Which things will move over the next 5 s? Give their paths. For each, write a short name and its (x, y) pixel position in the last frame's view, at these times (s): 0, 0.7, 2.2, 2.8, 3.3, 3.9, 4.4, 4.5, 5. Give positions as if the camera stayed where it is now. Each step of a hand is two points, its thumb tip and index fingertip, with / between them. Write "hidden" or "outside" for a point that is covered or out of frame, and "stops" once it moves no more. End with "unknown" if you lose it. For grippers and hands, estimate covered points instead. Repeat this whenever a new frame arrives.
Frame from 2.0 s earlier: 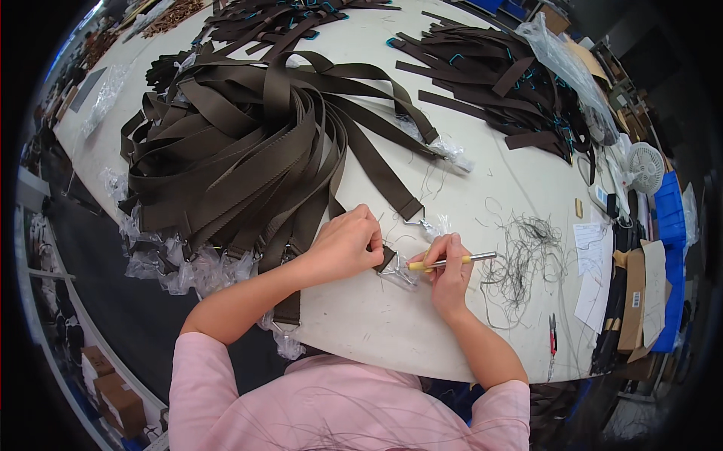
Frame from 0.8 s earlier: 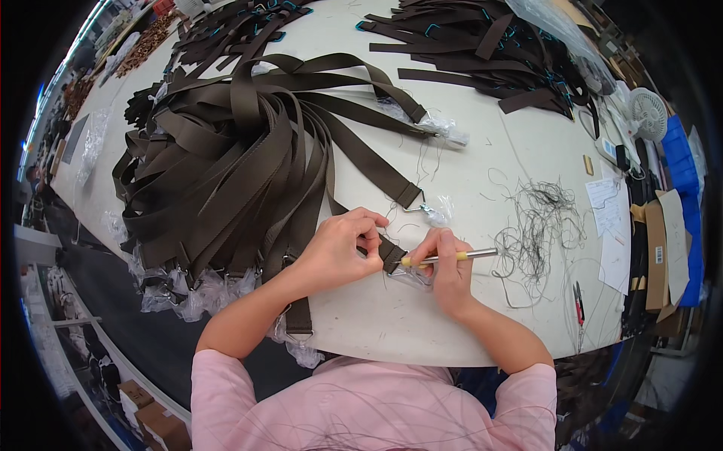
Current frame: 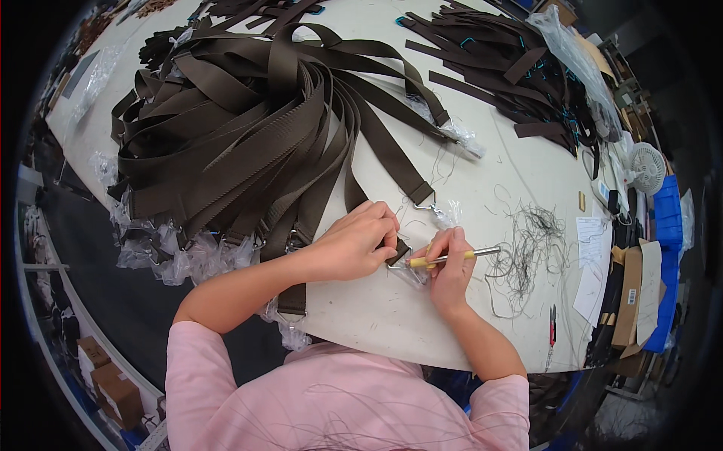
metal pen-like tool with yellow grip: (455, 257) (443, 253) (441, 249) (458, 253) (477, 246) (437, 228) (451, 222) (446, 255) (480, 262)
olive webbing strap with metal clasp: (398, 249) (398, 248) (393, 247) (385, 241) (315, 241) hidden hidden hidden hidden
olive webbing strap with metal clasp: (383, 148) (383, 148) (383, 148) (383, 148) (383, 148) (385, 131) (368, 141) (363, 168) (361, 180)
left hand: (388, 253)/(384, 250) (386, 251)/(384, 248) (384, 250)/(382, 245) (375, 227)/(393, 214) (297, 218)/(306, 225) (397, 186)/(421, 161) (398, 188)/(400, 186) (386, 229)/(390, 226) (389, 240)/(408, 226)
right hand: (461, 227)/(435, 261) (442, 224)/(418, 254) (437, 221)/(417, 252) (459, 228)/(436, 247) (465, 227)/(461, 217) (429, 234)/(431, 228) (429, 220)/(443, 221) (426, 252)/(438, 254) (460, 261)/(464, 243)

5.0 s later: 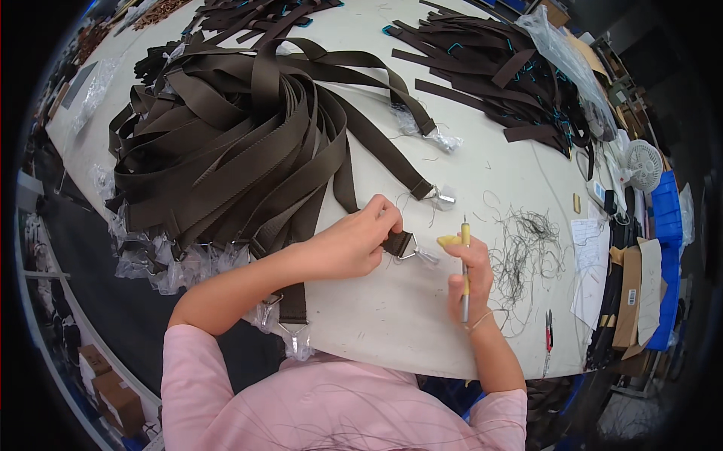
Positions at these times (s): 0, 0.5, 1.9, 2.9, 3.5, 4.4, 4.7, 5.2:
metal pen-like tool with yellow grip: (465, 271) (450, 246) (446, 236) (444, 236) (452, 223) (446, 225) stops
left hand: (375, 250)/(394, 236) (383, 255)/(388, 243) (375, 245)/(384, 241) (385, 239)/(383, 231) (379, 233)/(376, 229) (381, 238)/(376, 233) stops
right hand: (445, 270)/(449, 251) (445, 215)/(424, 254) (437, 209)/(420, 242) (434, 208)/(418, 243) (454, 194)/(431, 226) (438, 199)/(422, 227) (438, 198)/(422, 226) (445, 197)/(426, 226)

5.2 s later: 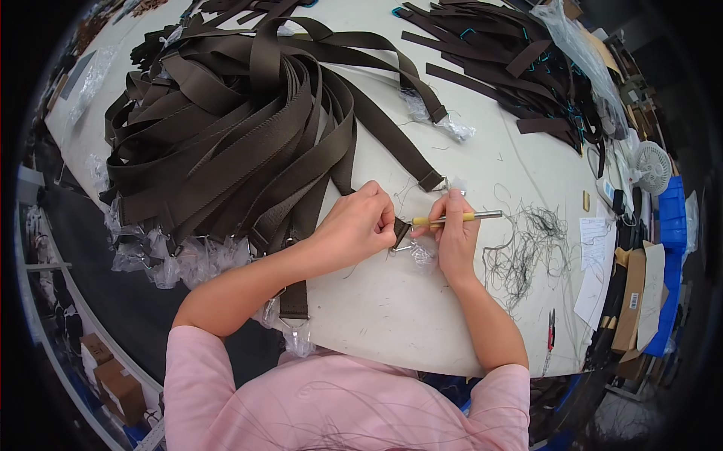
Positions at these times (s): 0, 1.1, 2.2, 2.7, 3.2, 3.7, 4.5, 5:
metal pen-like tool with yellow grip: (456, 218) (462, 225) (439, 229) (432, 234) (434, 235) (454, 217) (447, 218) (443, 217)
left hand: (386, 230)/(382, 225) (383, 232)/(377, 227) (378, 231)/(371, 227) (380, 229)/(374, 225) (374, 217)/(379, 207) (385, 222)/(401, 213) (378, 222)/(386, 216) (384, 221)/(385, 216)
right hand: (457, 190)/(435, 219) (463, 198)/(438, 225) (437, 199)/(416, 233) (421, 206)/(405, 235) (442, 203)/(421, 232) (459, 189)/(436, 219) (443, 192)/(425, 216) (442, 190)/(424, 216)

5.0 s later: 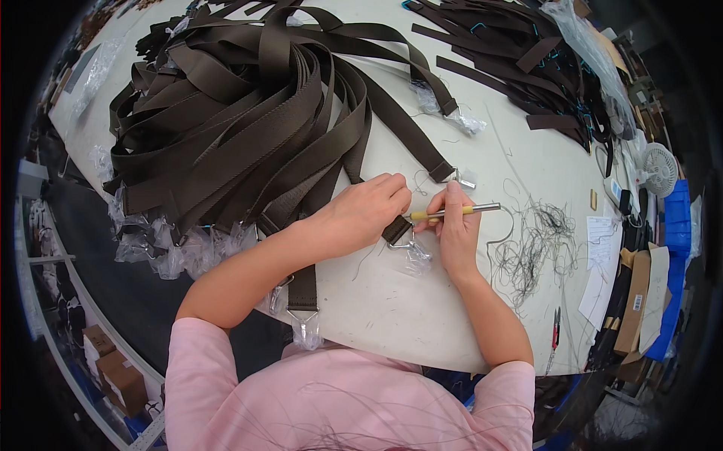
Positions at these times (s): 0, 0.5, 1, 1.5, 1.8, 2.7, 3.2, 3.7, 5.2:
metal pen-like tool with yellow grip: (454, 211) (479, 215) (465, 219) (463, 217) (461, 218) (442, 244) (438, 245) (440, 253) (478, 235)
olive webbing strap with metal clasp: (352, 166) (351, 164) (355, 164) (351, 166) (353, 164) (353, 161) (356, 154) (356, 178) (369, 165)
left hand: (393, 213)/(395, 208) (394, 212)/(395, 205) (396, 206)/(393, 202) (397, 202)/(391, 202) (391, 206)/(394, 203) (366, 221)/(387, 200) (370, 211)/(383, 203) (381, 227)/(395, 212) (372, 237)/(395, 215)
right hand: (453, 184)/(434, 209) (491, 191)/(462, 211) (468, 191)/(444, 218) (463, 190)/(441, 216) (460, 189)/(440, 216) (425, 228)/(421, 223) (411, 243)/(423, 235) (411, 249)/(424, 247) (495, 208)/(462, 238)

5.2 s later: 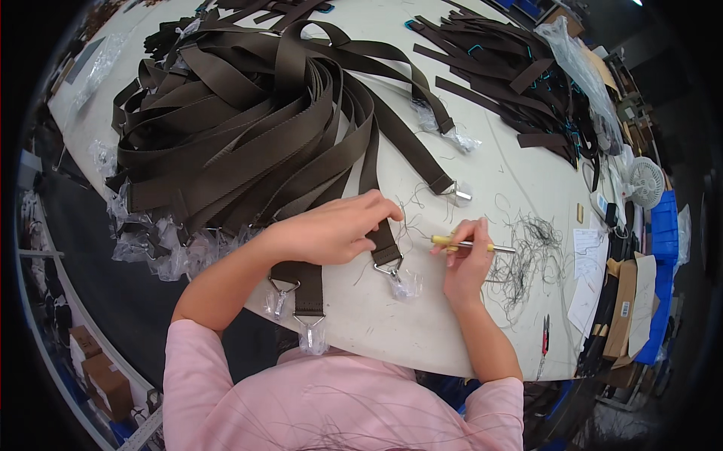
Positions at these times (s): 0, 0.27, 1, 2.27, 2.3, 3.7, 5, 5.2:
metal pen-like tool with yellow grip: (471, 245) (454, 247) (444, 233) (477, 226) (478, 226) (454, 240) (463, 224) (463, 223)
olive webbing strap with metal clasp: (369, 178) (390, 168) (387, 177) (388, 162) (388, 160) (355, 175) (363, 174) (362, 173)
left hand: (371, 247)/(393, 226) (383, 237)/(394, 220) (380, 243)/(377, 236) (386, 229)/(404, 217) (390, 232)/(411, 217) (391, 245)/(402, 221) (401, 229)/(398, 225) (400, 228)/(397, 225)
right hand: (487, 220)/(456, 247) (465, 217)/(437, 249) (444, 204)/(421, 235) (488, 198)/(469, 227) (490, 200)/(469, 228) (452, 212)/(434, 243) (463, 197)/(442, 223) (463, 196)/(441, 223)

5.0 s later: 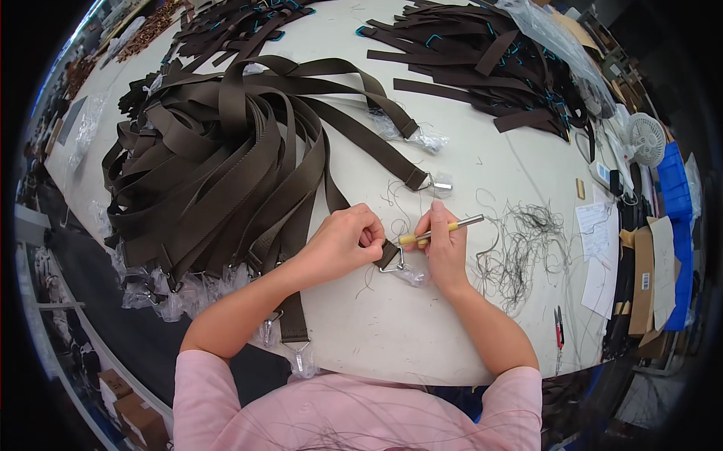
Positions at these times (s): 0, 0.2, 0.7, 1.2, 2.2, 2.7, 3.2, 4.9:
metal pen-like tool with yellow grip: (442, 230) (442, 229) (439, 228) (440, 228) (456, 249) (518, 259) (485, 259) (486, 248)
olive webbing strap with metal clasp: (334, 196) (334, 195) (331, 193) (332, 195) (287, 256) hidden hidden hidden
olive webbing strap with metal clasp: (368, 141) (368, 141) (368, 141) (368, 141) (368, 141) (368, 141) (338, 179) (322, 203)
small bunch of loose thread scraps: (395, 196) (395, 196) (395, 196) (395, 196) (395, 196) (484, 239) hidden hidden
left hand: (377, 245)/(374, 242) (377, 244)/(374, 242) (376, 244)/(373, 242) (370, 243)/(376, 231) (190, 317)/(210, 306) (459, 282)/(463, 245) (391, 246)/(395, 235) (395, 268)/(400, 261)
right hand: (436, 202)/(420, 232) (436, 201)/(419, 233) (435, 201)/(417, 233) (439, 199)/(420, 231) (438, 235)/(433, 231) (506, 237)/(503, 237) (463, 244)/(467, 240) (510, 224)/(471, 244)

